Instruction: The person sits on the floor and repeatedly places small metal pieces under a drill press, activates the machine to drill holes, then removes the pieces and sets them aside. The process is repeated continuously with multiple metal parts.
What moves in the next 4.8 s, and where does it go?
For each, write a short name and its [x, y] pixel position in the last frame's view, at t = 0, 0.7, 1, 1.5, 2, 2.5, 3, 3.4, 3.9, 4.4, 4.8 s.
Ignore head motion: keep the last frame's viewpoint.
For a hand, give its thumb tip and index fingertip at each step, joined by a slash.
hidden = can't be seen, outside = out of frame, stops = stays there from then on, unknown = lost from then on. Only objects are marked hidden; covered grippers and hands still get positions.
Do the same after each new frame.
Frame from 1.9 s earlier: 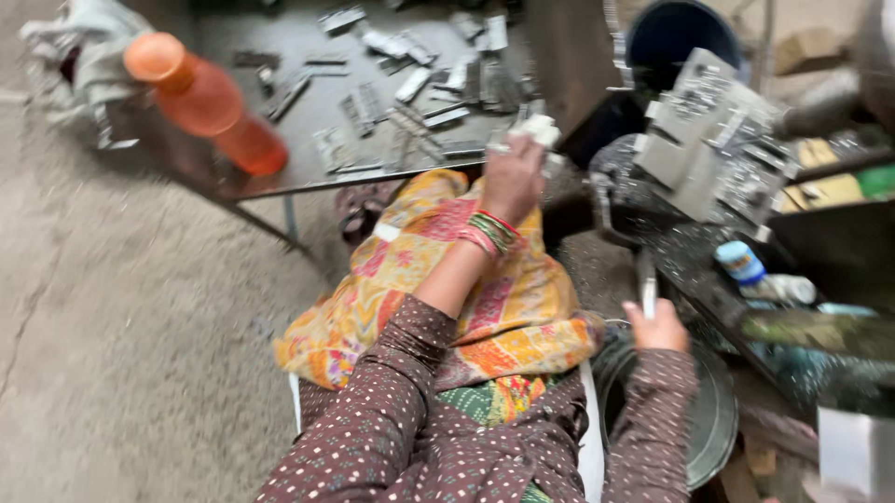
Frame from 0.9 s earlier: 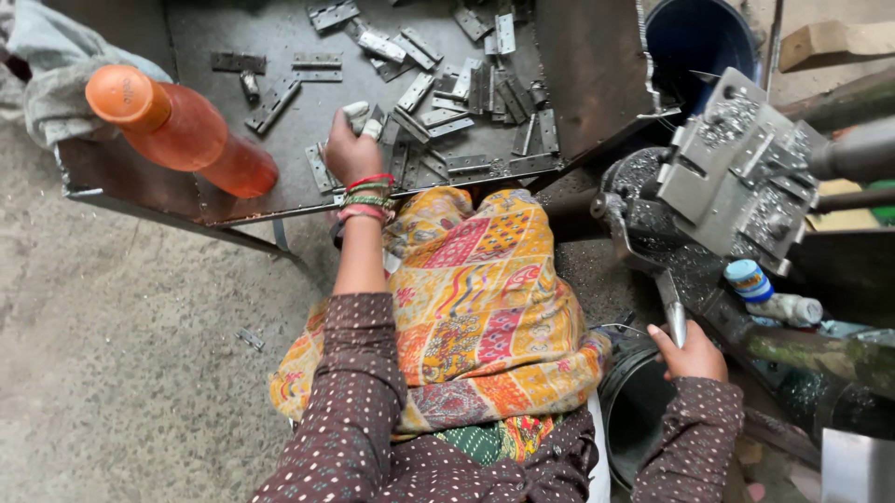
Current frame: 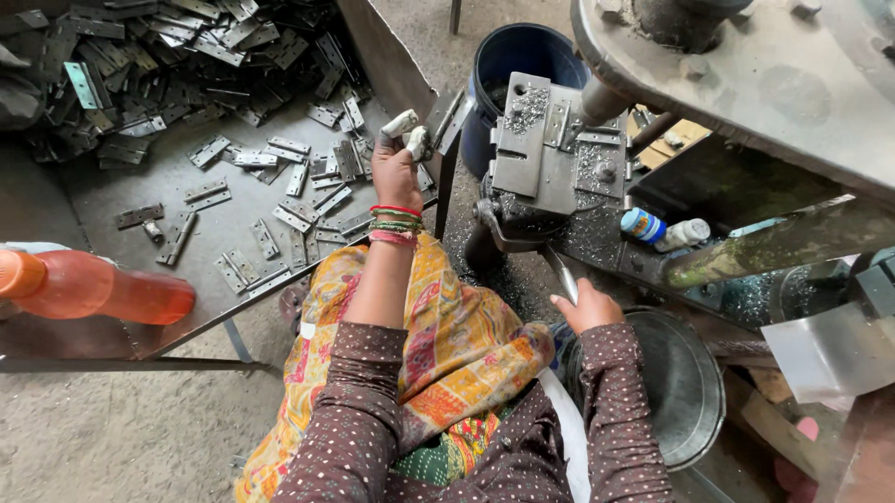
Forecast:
steel hinge: [557, 126] [557, 126] [557, 126] [554, 119] [553, 116] [556, 112] [555, 104] [557, 96] hidden hidden hidden
steel hinge: [446, 123] [540, 177] [549, 179] [550, 162] [549, 158] [552, 153] [554, 143] [553, 136] [557, 124] [556, 202] [554, 159]
metal drill press lever: [565, 278] [559, 279] [560, 271] [563, 273] [557, 296] [553, 297] [564, 272] [553, 297] [551, 304] [571, 278] [567, 277]
left hand: [417, 143]/[406, 110] [496, 192]/[489, 168] [537, 209]/[530, 194] [548, 192]/[544, 188] [555, 192]/[547, 188] [552, 190]/[548, 184] [554, 176]/[549, 173] [546, 183]/[546, 185] [547, 163]/[547, 167] [542, 232]/[545, 202] [555, 175]/[552, 167]
right hand: [554, 298]/[580, 296] [548, 297]/[574, 296] [549, 293]/[579, 288] [548, 292]/[582, 288] [547, 308]/[567, 305] [544, 307]/[569, 293] [552, 299]/[584, 293] [540, 312]/[566, 302] [543, 315]/[561, 315] [582, 272]/[599, 263] [580, 272]/[594, 268]

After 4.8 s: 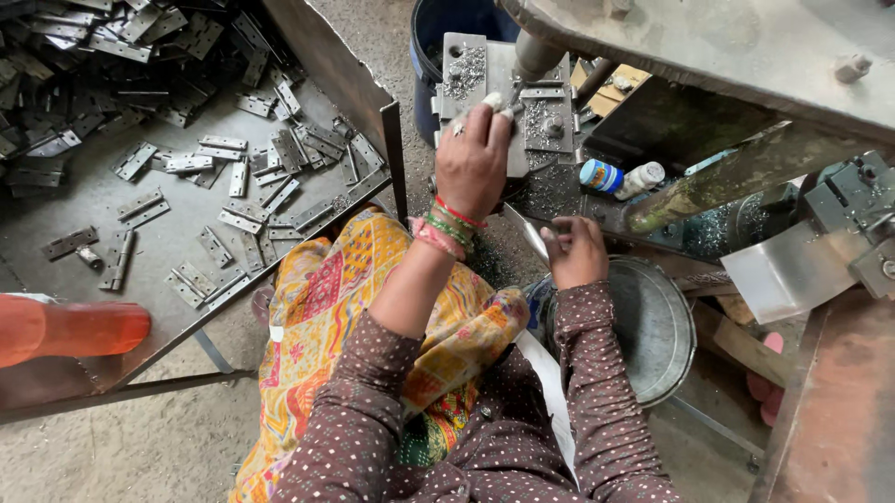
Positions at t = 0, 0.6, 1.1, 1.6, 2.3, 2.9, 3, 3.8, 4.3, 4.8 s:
steel hinge: [501, 119] [513, 151] [502, 119] [502, 114] [501, 106] [498, 101] [498, 86] stops
steel hinge: [240, 221] [240, 221] [240, 221] [240, 221] [240, 221] [240, 221] [240, 221] [240, 221] [247, 199] [269, 163]
metal drill press lever: [533, 238] [530, 235] [527, 233] [528, 250] [530, 248] [528, 252] [530, 244] [552, 230] [574, 238] [559, 240]
left hand: [504, 136]/[499, 129] [512, 185]/[500, 165] [500, 149]/[499, 141] [501, 148]/[499, 145] [500, 147]/[503, 146] [498, 150]/[498, 155] [499, 132]/[498, 129] [313, 208]/[299, 197] [278, 215]/[246, 211] [283, 187]/[264, 171]
right hand: [544, 230]/[558, 225] [539, 235]/[551, 228] [535, 244]/[549, 235] [513, 273]/[540, 261] [520, 270]/[545, 265] [517, 273]/[543, 264] [519, 269]/[545, 263] [545, 256]/[573, 255] [564, 264]/[583, 263] [551, 267]/[573, 264]

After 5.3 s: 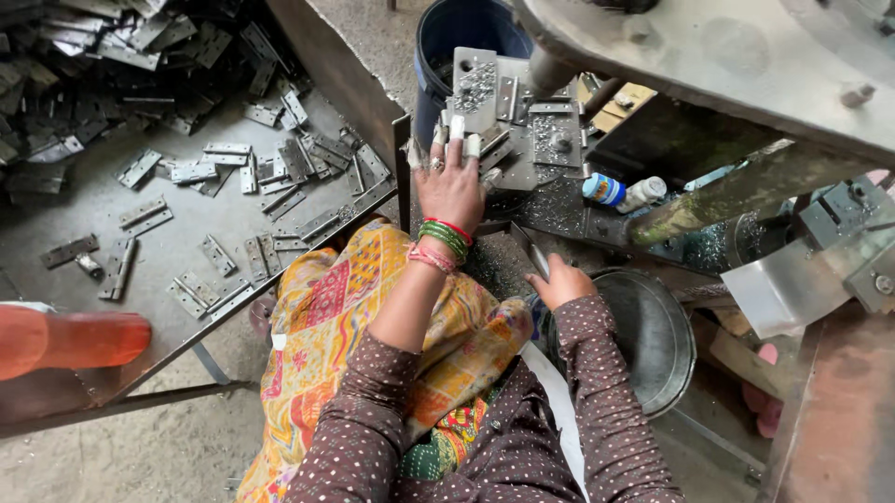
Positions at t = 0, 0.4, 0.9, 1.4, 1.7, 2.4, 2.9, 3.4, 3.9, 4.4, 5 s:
steel hinge: [508, 99] [508, 99] [505, 87] [506, 84] [507, 73] hidden hidden hidden hidden hidden hidden
steel hinge: [492, 148] [513, 158] [506, 131] [507, 128] [508, 113] [509, 95] [518, 176] [502, 146] [516, 160] [507, 130] [508, 122]
metal drill press lever: [534, 256] [530, 248] [533, 248] [528, 269] [534, 257] [524, 275] [533, 247] [530, 246] [533, 248] [529, 273] [524, 272]
left hand: [483, 172]/[469, 147] [507, 199]/[501, 181] [506, 162]/[505, 153] [508, 164]/[507, 156] [512, 140]/[509, 136] [502, 138]/[503, 141] [507, 208]/[505, 189] [502, 163]/[503, 147] [510, 192]/[504, 174] [508, 164]/[505, 157] [508, 155]/[507, 150]
right hand: [527, 277]/[552, 269] [521, 273]/[553, 259] [528, 272]/[555, 257] [520, 287]/[540, 277] [525, 276]/[551, 273] [518, 287]/[536, 284] [537, 252]/[558, 236] [544, 251]/[561, 239] [542, 255]/[555, 243] [517, 285]/[539, 275] [517, 284]/[538, 273]

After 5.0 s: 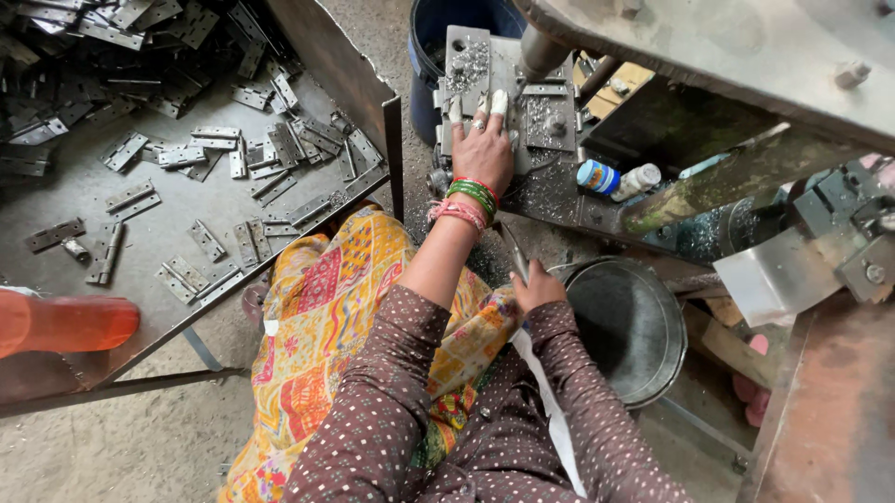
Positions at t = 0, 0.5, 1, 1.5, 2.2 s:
steel hinge: [502, 106] [501, 95] [501, 83] [509, 98] hidden
metal drill press lever: [517, 260] [521, 255] [526, 241] [526, 264] [591, 206]
yellow patterned cloth: [355, 324] [355, 324] [355, 324] [355, 324] [418, 350]
left hand: [502, 140]/[501, 136] [502, 123]/[500, 119] [501, 123]/[500, 121] [462, 227]/[470, 200] [415, 375]/[407, 333]
right hand: [510, 272]/[532, 261] [517, 269]/[534, 261] [516, 268]/[542, 256] [536, 254]/[524, 268] [667, 334]/[696, 327]

